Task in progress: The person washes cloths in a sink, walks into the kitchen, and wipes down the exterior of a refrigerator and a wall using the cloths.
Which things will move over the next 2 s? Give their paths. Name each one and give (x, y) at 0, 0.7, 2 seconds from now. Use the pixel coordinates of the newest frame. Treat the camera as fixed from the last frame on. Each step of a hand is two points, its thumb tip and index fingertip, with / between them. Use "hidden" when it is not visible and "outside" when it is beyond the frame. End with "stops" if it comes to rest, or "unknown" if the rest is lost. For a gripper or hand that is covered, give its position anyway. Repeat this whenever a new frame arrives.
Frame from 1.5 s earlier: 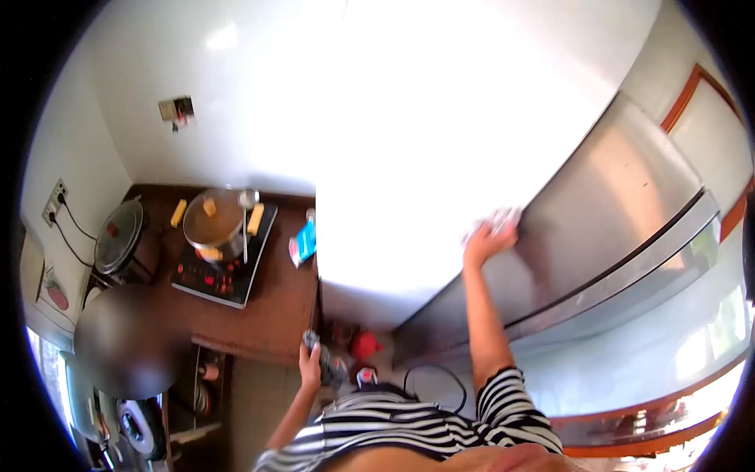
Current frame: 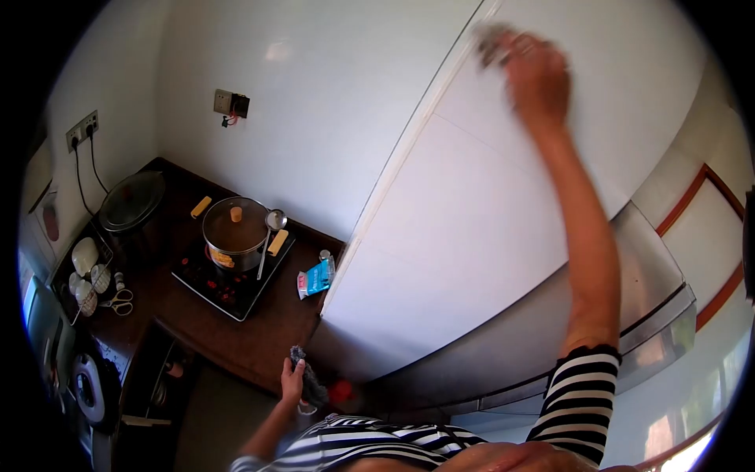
light patterned cloth: (497, 45) (399, 168) (404, 403)
dark gray cloth: (309, 380) (309, 362) (441, 106)
left hand: (302, 361)/(300, 364) (307, 351)/(303, 351) (474, 67)/(458, 66)
right hand: (511, 65)/(502, 45) (399, 180)/(396, 170) (403, 407)/(404, 402)

